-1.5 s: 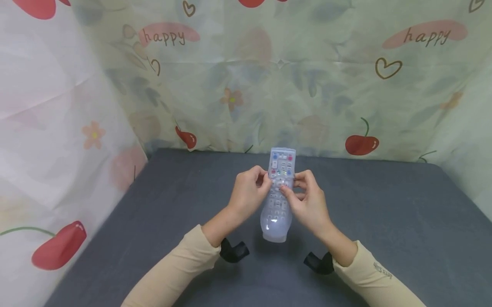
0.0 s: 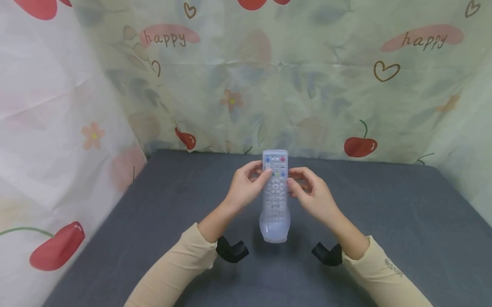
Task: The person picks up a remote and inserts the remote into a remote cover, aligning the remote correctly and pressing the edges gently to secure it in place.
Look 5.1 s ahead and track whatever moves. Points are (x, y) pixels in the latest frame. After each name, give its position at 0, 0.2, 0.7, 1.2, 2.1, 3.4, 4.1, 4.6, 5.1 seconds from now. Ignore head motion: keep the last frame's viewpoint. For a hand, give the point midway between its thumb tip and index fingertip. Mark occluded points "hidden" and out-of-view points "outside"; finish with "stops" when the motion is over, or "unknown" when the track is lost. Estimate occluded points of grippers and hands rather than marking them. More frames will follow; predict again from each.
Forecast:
translucent silicone remote cover: (275, 197) (277, 200) (275, 202) (272, 202) (272, 196) (277, 196) (279, 190) (277, 191) (274, 187)
right hand: (285, 177) (288, 175) (291, 182) (289, 186) (274, 184) (279, 184) (281, 178) (280, 178) (278, 188)

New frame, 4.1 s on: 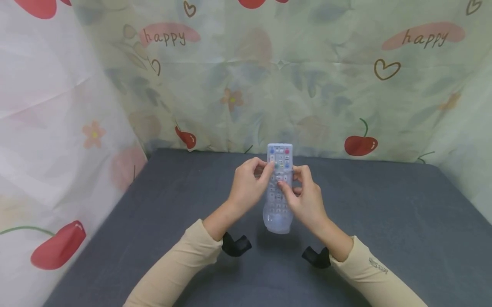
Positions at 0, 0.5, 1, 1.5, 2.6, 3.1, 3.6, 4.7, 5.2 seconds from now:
white remote control: (279, 185) (277, 186) (274, 183) (282, 186) (281, 200) (278, 205) (278, 209) (277, 214) (278, 216)
translucent silicone remote cover: (279, 189) (277, 190) (274, 186) (282, 186) (281, 202) (278, 206) (279, 211) (277, 216) (278, 219)
left hand: (271, 167) (267, 164) (265, 161) (264, 171) (272, 173) (276, 169) (275, 172) (281, 184) (282, 187)
right hand: (281, 177) (280, 177) (278, 187) (283, 184) (287, 175) (281, 186) (286, 185) (284, 193) (283, 194)

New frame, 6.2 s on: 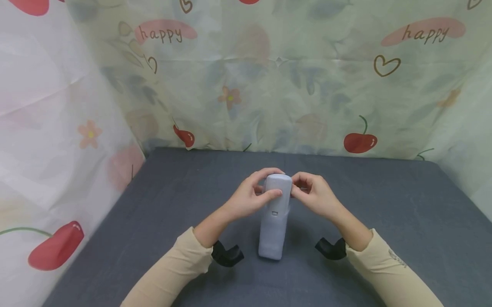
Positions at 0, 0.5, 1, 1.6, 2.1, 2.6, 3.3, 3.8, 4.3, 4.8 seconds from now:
white remote control: (274, 217) (277, 218) (280, 211) (282, 208) (279, 205) (277, 205) (276, 207) (275, 212) (272, 214) (277, 219)
translucent silicone remote cover: (274, 219) (277, 220) (280, 213) (282, 210) (279, 207) (277, 207) (276, 210) (275, 215) (272, 216) (277, 221)
right hand: (286, 186) (293, 173) (300, 170) (295, 172) (285, 171) (285, 174) (283, 188) (284, 191) (283, 192) (290, 176)

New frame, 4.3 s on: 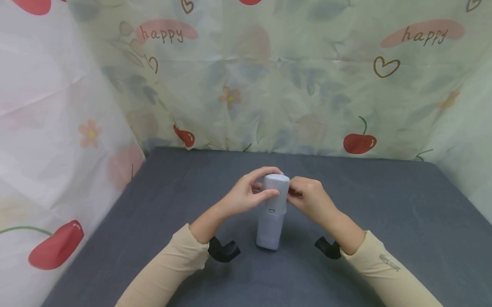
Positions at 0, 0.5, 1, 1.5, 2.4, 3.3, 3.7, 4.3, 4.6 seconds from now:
white remote control: (272, 213) (277, 218) (282, 214) (281, 211) (277, 210) (282, 206) (280, 210) (282, 216) (283, 217)
translucent silicone remote cover: (272, 216) (277, 220) (282, 215) (281, 211) (277, 211) (282, 208) (280, 211) (282, 218) (283, 218)
left hand: (279, 182) (282, 181) (287, 180) (285, 178) (280, 176) (270, 167) (271, 180) (271, 191) (270, 192)
right hand: (283, 192) (290, 176) (293, 169) (293, 174) (284, 176) (290, 174) (285, 177) (282, 183) (282, 183)

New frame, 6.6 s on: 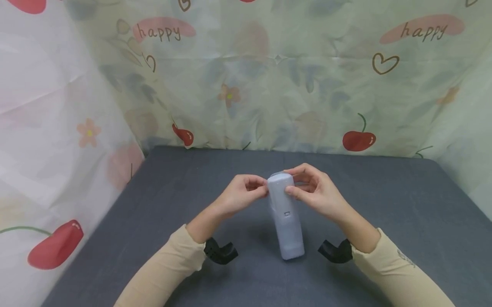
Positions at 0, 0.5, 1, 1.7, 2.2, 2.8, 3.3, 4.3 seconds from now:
white remote control: (287, 217) (285, 215) (285, 213) (284, 218) (278, 211) stops
translucent silicone remote cover: (286, 217) (285, 216) (284, 214) (284, 218) (278, 211) stops
left hand: (270, 188) (268, 183) (270, 181) (268, 176) (271, 180) (269, 176) (274, 179) (273, 178)

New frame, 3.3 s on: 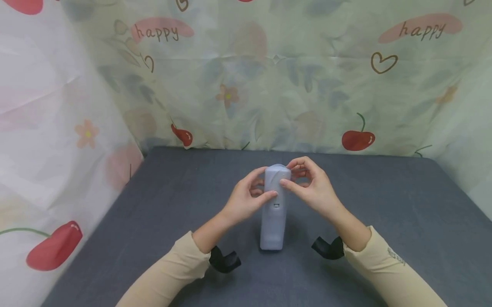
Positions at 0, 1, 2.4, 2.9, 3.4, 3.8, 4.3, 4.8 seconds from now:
white remote control: (274, 209) (275, 210) (276, 214) (276, 209) (278, 210) (275, 202) (283, 184) (281, 190)
translucent silicone remote cover: (274, 209) (275, 210) (276, 214) (276, 209) (278, 210) (275, 202) (283, 184) (281, 190)
left hand: (272, 179) (272, 178) (274, 179) (274, 176) (274, 173) (267, 165) (267, 181) (269, 179)
right hand: (283, 174) (283, 177) (280, 174) (282, 174) (283, 171) (275, 196) (283, 186) (283, 190)

